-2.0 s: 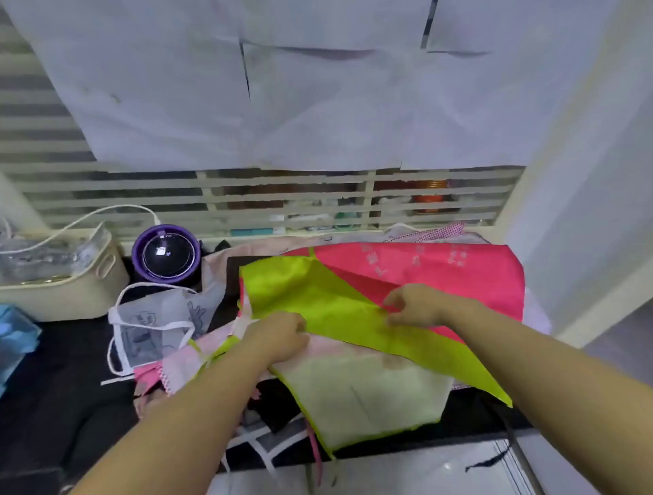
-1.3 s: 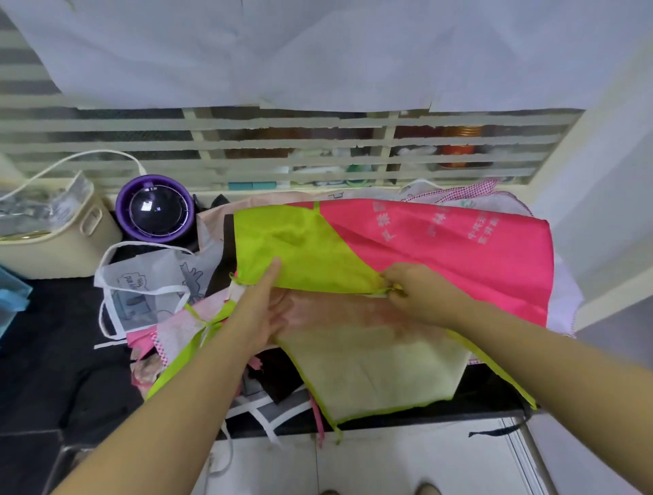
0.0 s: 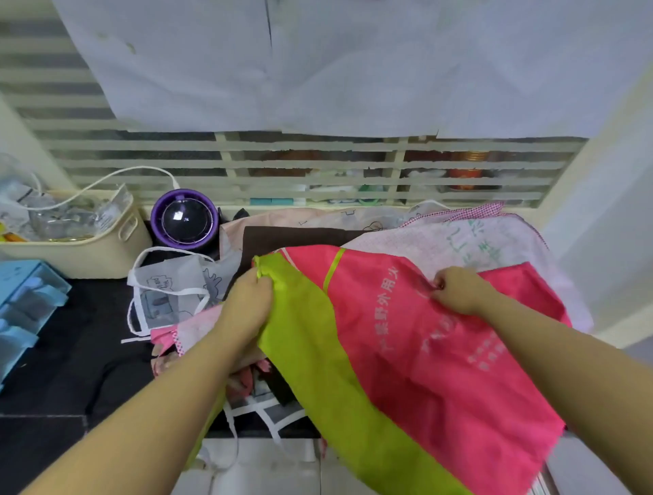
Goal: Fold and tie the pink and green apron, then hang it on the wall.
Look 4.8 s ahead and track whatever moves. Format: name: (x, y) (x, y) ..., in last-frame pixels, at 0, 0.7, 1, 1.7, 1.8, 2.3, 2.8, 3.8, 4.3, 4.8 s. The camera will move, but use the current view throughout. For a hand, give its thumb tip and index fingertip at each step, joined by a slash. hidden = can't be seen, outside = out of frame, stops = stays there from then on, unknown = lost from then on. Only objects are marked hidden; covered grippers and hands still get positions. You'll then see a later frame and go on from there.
pink and green apron: (398, 357) (629, 46) (491, 140) (325, 241) (322, 240) (424, 223) (431, 221) (448, 227) (516, 220) (516, 238)
left hand: (262, 279)/(274, 287) outside outside outside outside (245, 86)/(252, 94) (203, 23)/(205, 11) (391, 79)/(379, 80) (488, 146)/(503, 89) (484, 175)/(480, 169)
right hand: (432, 291)/(439, 295) outside (582, 122)/(583, 98) (389, 291)/(394, 291) (392, 291)/(400, 290) outside outside outside/(602, 3) outside outside

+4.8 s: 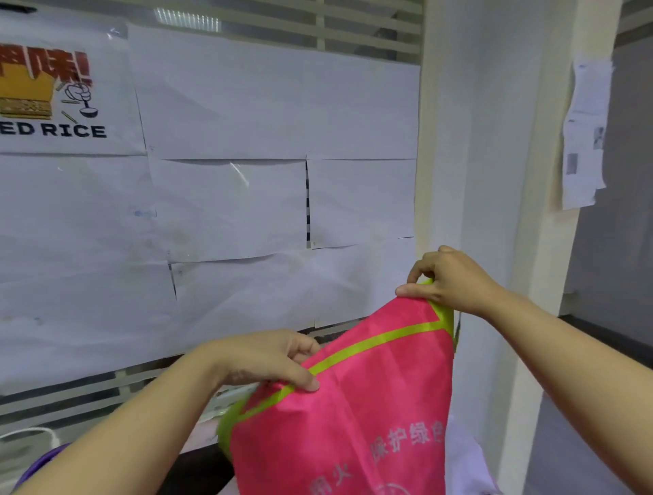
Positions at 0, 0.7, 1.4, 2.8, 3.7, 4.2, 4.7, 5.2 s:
pink and green apron: (357, 418) (350, 388) (307, 373) (306, 377) outside outside outside (317, 474)
left hand: (322, 387)/(325, 376) (290, 366)/(294, 358) (254, 274)/(211, 276) (161, 307)/(167, 302) outside outside (298, 481)/(289, 463) (263, 405)/(269, 399)
right hand: (391, 290)/(407, 287) (390, 259)/(389, 266) (408, 267)/(416, 275) (406, 277)/(416, 290) outside outside (369, 462)/(379, 453) (350, 375)/(347, 375)

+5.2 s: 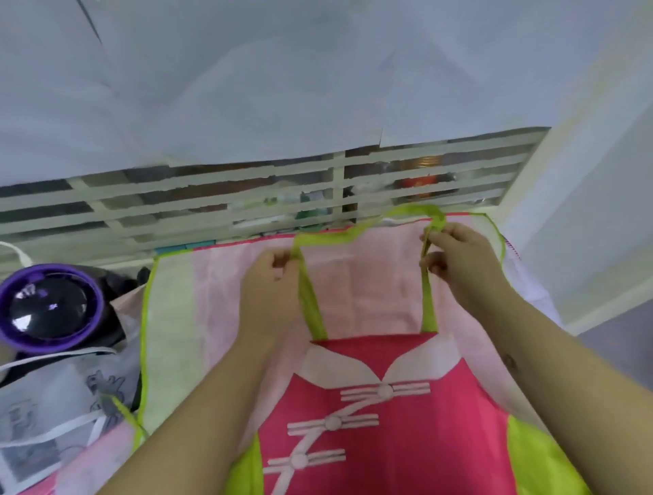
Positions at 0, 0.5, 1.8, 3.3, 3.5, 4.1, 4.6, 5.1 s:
pink and green apron: (362, 357) (342, 330) (348, 372) (390, 454) (386, 434) (362, 373) stops
left hand: (291, 257)/(300, 251) (286, 228)/(291, 222) outside/(330, 456) outside (258, 480)/(245, 476) (224, 357)/(230, 350) (330, 308)/(315, 298) (338, 296)/(319, 307)
right hand: (430, 233)/(427, 235) (382, 220)/(375, 212) (495, 492)/(494, 425) (537, 457)/(531, 456) (518, 411)/(514, 402) (424, 295)/(420, 289) (347, 248)/(348, 239) (360, 239)/(346, 234)

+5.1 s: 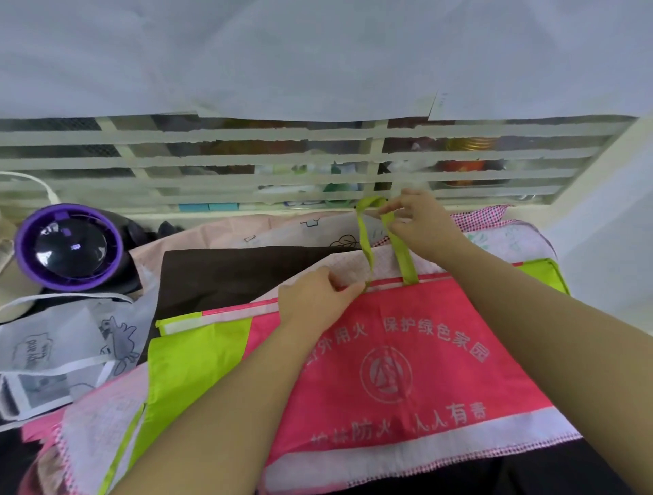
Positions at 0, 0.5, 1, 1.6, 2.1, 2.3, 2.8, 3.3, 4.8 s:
pink and green apron: (372, 357) (368, 364) (370, 359) (381, 360) (370, 356) (374, 361) (371, 370) (368, 382) (355, 393)
left hand: (358, 279)/(337, 288) (332, 291)/(321, 285) (260, 309)/(257, 287) (316, 447)/(305, 384) (268, 462)/(275, 412) (261, 439)/(270, 386) (320, 440)/(338, 393) (359, 473)/(344, 387) (283, 431)/(283, 440)
right hand: (390, 221)/(376, 214) (348, 293)/(353, 282) (349, 287)/(343, 283) (357, 455)/(336, 399) (454, 392)/(419, 353) (452, 389)/(408, 362) (498, 417)/(454, 367) (465, 339)/(460, 303) (445, 409)/(438, 426)

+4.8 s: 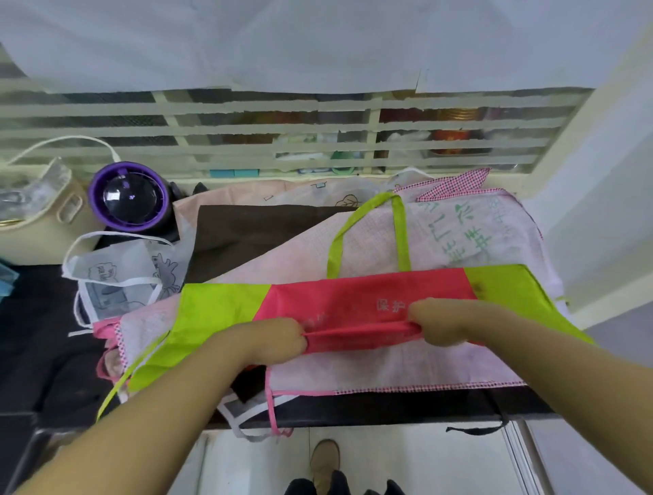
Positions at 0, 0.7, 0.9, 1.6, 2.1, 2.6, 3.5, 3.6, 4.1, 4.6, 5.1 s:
pink and green apron: (352, 311) (350, 315) (350, 313) (364, 313) (363, 309) (364, 305) (364, 315) (363, 321) (353, 326) (350, 326) (362, 310)
left hand: (294, 337)/(293, 349) (283, 297)/(275, 293) (286, 290)/(268, 291) (333, 326)/(336, 306) (338, 334)/(337, 303) (296, 343)/(312, 318) (312, 317)/(321, 304) (349, 336)/(348, 314) (356, 337)/(348, 317) (353, 345)/(355, 319) (348, 305)/(354, 302)
right hand: (425, 323)/(419, 337) (382, 299)/(389, 289) (364, 281)/(378, 293) (394, 275)/(407, 284) (391, 301)/(391, 291) (405, 321)/(389, 315) (389, 301)/(405, 304) (380, 309)/(398, 308) (444, 318)/(472, 328) (444, 314)/(438, 306) (392, 302)/(386, 302)

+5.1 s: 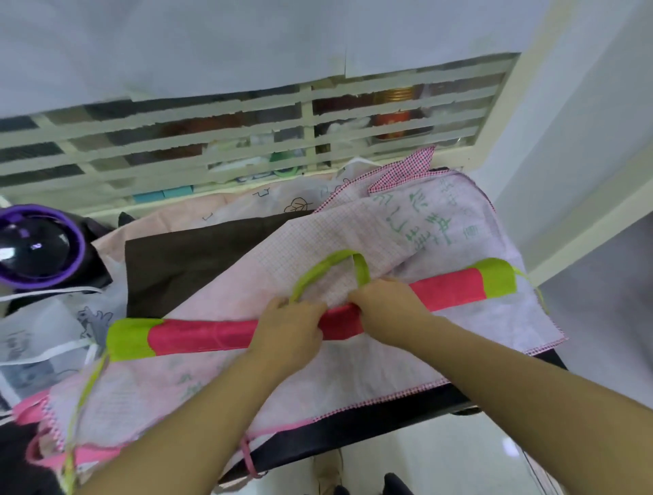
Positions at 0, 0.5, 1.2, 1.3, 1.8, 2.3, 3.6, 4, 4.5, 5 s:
pink and green apron: (332, 322) (302, 168) outside outside (307, 45) (259, 43) (269, 84) (278, 51) (283, 50) (215, 34)
left hand: (315, 319)/(321, 314) (272, 41)/outside unknown
right hand: (361, 307)/(354, 308) outside/(314, 43) unknown

